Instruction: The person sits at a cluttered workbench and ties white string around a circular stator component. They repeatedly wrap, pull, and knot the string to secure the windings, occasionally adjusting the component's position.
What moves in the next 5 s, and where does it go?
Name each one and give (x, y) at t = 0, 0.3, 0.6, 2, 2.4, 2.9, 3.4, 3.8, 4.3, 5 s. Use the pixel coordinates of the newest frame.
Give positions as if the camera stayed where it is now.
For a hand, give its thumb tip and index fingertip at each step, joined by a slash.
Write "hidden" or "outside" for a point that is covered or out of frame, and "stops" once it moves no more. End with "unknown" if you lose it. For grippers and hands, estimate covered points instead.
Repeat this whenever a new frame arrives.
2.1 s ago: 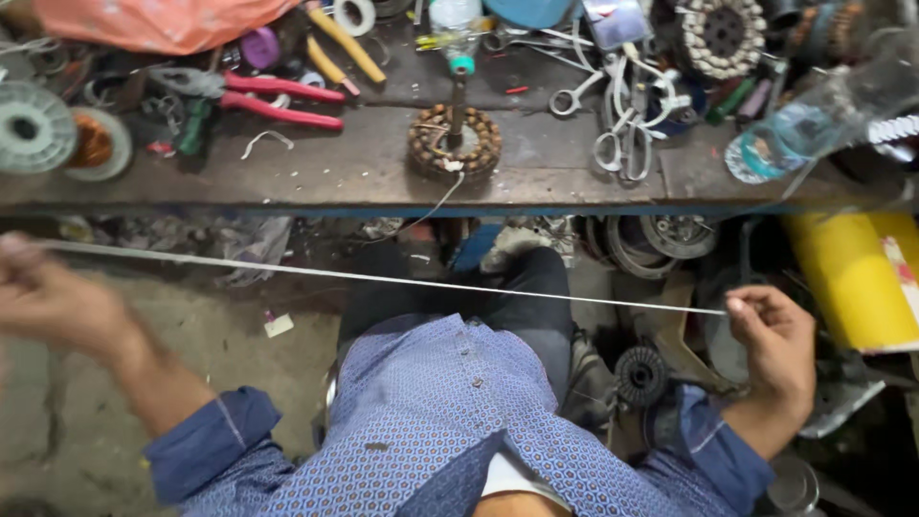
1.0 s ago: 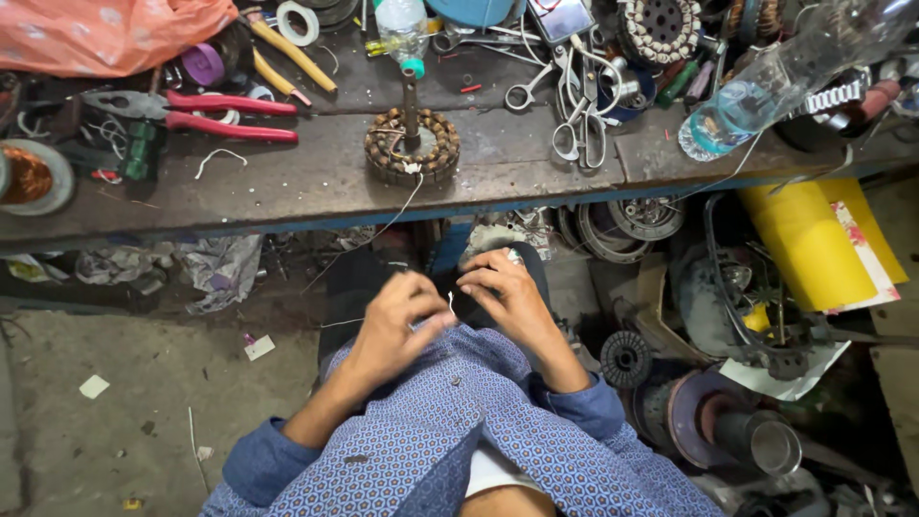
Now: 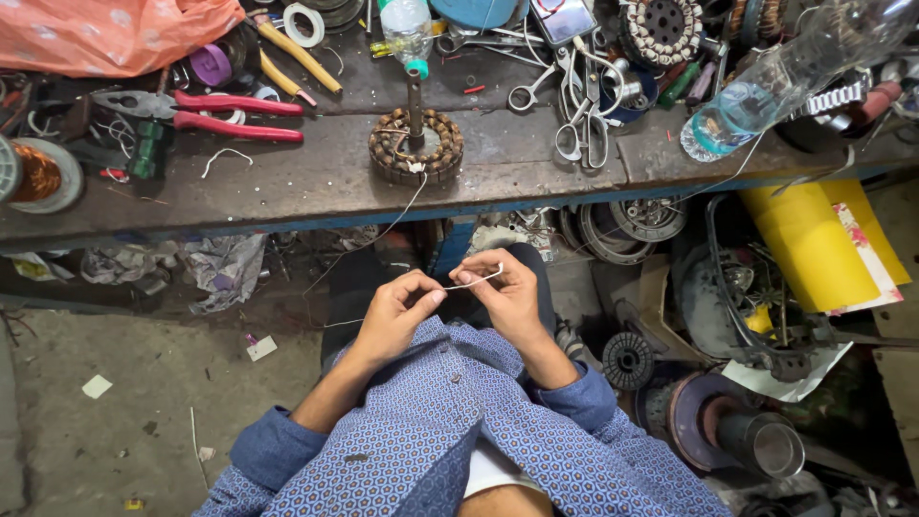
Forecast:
white string: (471, 283) (464, 263) (441, 227) (419, 205) (428, 194) (420, 205) (420, 210) (419, 210) (431, 212) (456, 240)
left hand: (441, 296)/(441, 298) (416, 260)/(409, 258) (401, 181)/(363, 140) (409, 156)/(396, 139) (408, 165)/(394, 143) (405, 163)/(391, 144) (405, 168)/(391, 143) (415, 189)/(398, 140) (416, 190)/(401, 146) (406, 185)/(395, 156)
right hand: (466, 275)/(467, 267) (478, 241)/(482, 238) (476, 152)/(481, 140) (439, 141)/(441, 133) (447, 143)/(449, 136) (438, 152)/(439, 146) (433, 155)/(433, 147) (437, 152)/(435, 147) (452, 148)/(454, 141) (496, 172)/(493, 161)

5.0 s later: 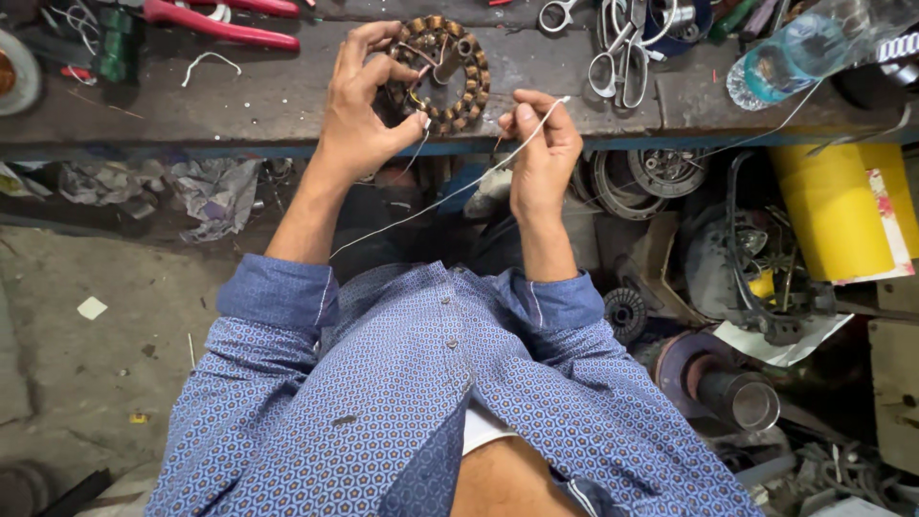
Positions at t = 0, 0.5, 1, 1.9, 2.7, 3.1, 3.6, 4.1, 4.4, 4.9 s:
white string: (471, 184) (458, 164) (457, 164) (444, 132) (445, 134) (450, 138) (449, 141) (447, 147) (445, 147) (355, 230)
left hand: (420, 116)/(409, 79) (438, 122)/(413, 81) (439, 123)/(413, 82) (440, 119)/(427, 50) (438, 113)/(427, 50) (440, 112)/(426, 50) (441, 114)/(427, 52) (443, 112)/(423, 54) (442, 105)/(419, 50) (443, 101)/(419, 63)
right hand: (523, 107)/(521, 94) (491, 113)/(487, 99) (492, 108)/(488, 89) (474, 69)/(470, 69) (469, 70)/(468, 61) (471, 74)/(472, 66) (463, 86)/(468, 79) (478, 115)/(488, 64) (486, 127)/(481, 112) (452, 110)/(441, 126)

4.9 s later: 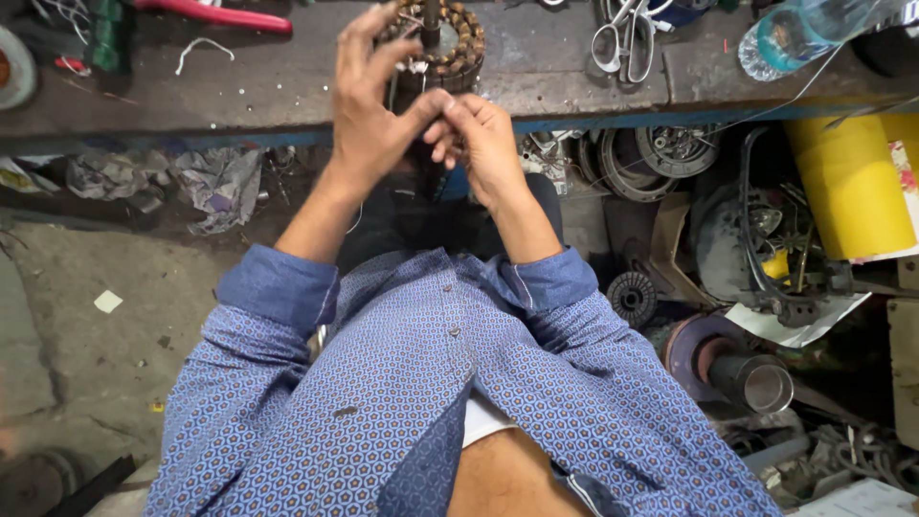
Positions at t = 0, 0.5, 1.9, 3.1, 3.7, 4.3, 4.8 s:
white string: (355, 223) (399, 80) (374, 123) (510, 160) (340, 177) (547, 147) (493, 123)
left hand: (439, 89)/(412, 50) (397, 87)/(406, 95) (425, 9)/(451, 4) (248, 54)/(286, 20) (366, 131)/(362, 56) (256, 43)/(279, 21) (476, 122)/(482, 16)
right hand: (449, 98)/(439, 114) (460, 147)/(456, 155) (459, 132)/(464, 120) (763, 287)/(797, 303) (460, 116)/(466, 113) (766, 264)/(767, 261) (503, 136)/(515, 113)

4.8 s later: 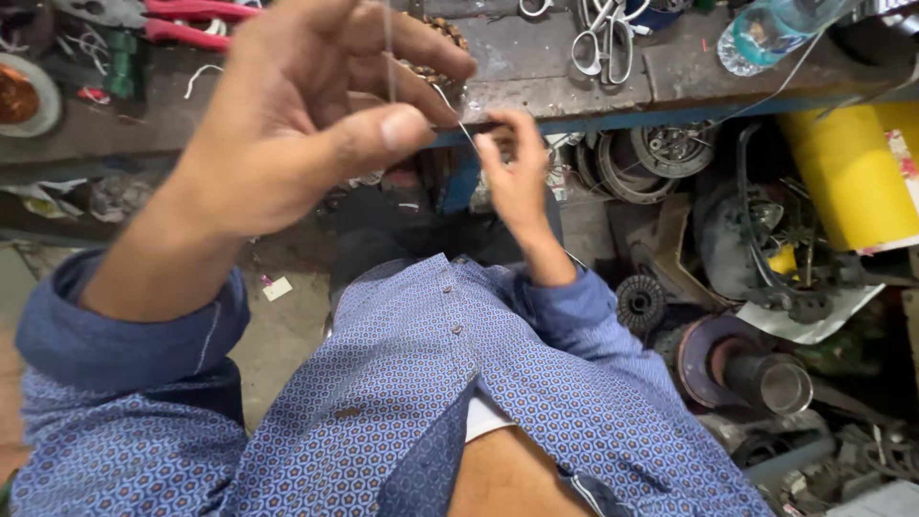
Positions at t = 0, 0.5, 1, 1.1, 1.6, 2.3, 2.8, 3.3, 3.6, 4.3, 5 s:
circular stator with shaft: (429, 52) (429, 52) (429, 52) (429, 52) (398, 44) (386, 35) (377, 45) (373, 69) (373, 69) (381, 64) (387, 62)
white string: (462, 126) (479, 134) (569, 159) (530, 166) (427, 112) (458, 149) (478, 148) (472, 158) (472, 166) (458, 182) (455, 251)
left hand: (415, 118)/(418, 21) (424, 23)/(445, 36) (423, 49)/(455, 15) (412, 62)/(443, 16) (415, 96)/(420, 35) (401, 114)/(410, 97) (414, 116)/(420, 78) (416, 119)/(416, 101) (418, 117)/(418, 98) (413, 111)/(410, 89) (395, 212)/(414, 230)
right hand: (482, 140)/(492, 118) (547, 190)/(541, 196) (692, 220)/(695, 223) (662, 214)/(680, 211) (441, 136)/(448, 112) (513, 201)/(501, 202) (539, 203)/(529, 200) (523, 210)/(514, 206) (517, 231)/(510, 226) (497, 269)/(486, 253) (526, 171)/(536, 136)

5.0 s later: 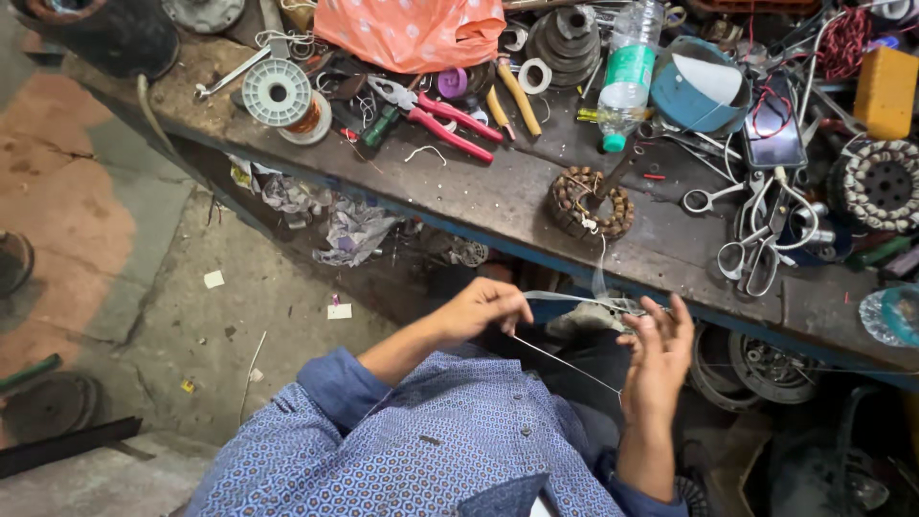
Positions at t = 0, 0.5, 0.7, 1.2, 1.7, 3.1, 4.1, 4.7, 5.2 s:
white string: (553, 355) (564, 319) (612, 355) (580, 333) (560, 344) (547, 345) (541, 319) (530, 321) (542, 250)
left hand: (522, 299)/(527, 320) (496, 245)/(508, 257) (461, 240)/(459, 238) (566, 335)/(557, 339) (407, 208)/(385, 186) (551, 336)/(554, 304) (541, 333)/(546, 336) (527, 325)/(531, 289) (548, 388)/(561, 379)
right hand: (647, 320)/(664, 295) (660, 364)/(656, 360) (831, 432)/(832, 430) (605, 343)/(602, 323) (739, 390)/(744, 379) (583, 362)/(575, 347) (555, 327)/(538, 329) (567, 341)/(563, 332) (560, 346)/(556, 336)

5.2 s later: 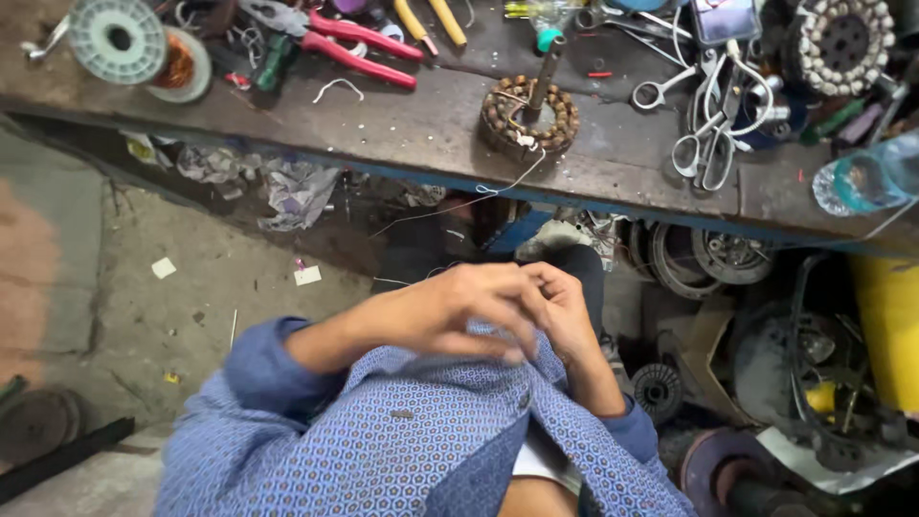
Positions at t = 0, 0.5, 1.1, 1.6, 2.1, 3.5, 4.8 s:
white string: (485, 190) (416, 277) (463, 245) (520, 176) (537, 283) (532, 247) (520, 206)
left hand: (503, 352)/(516, 340) (528, 288)/(530, 281) (534, 283)/(538, 276) (517, 267)/(514, 264) (522, 260)/(519, 256) (522, 153)/(537, 135) (523, 159)/(521, 146)
right hand: (519, 289)/(514, 279) (543, 258)/(545, 247) (540, 260)/(538, 248) (546, 279)/(561, 258) (569, 279)/(571, 274) (606, 153)/(610, 141) (552, 124)/(556, 114)

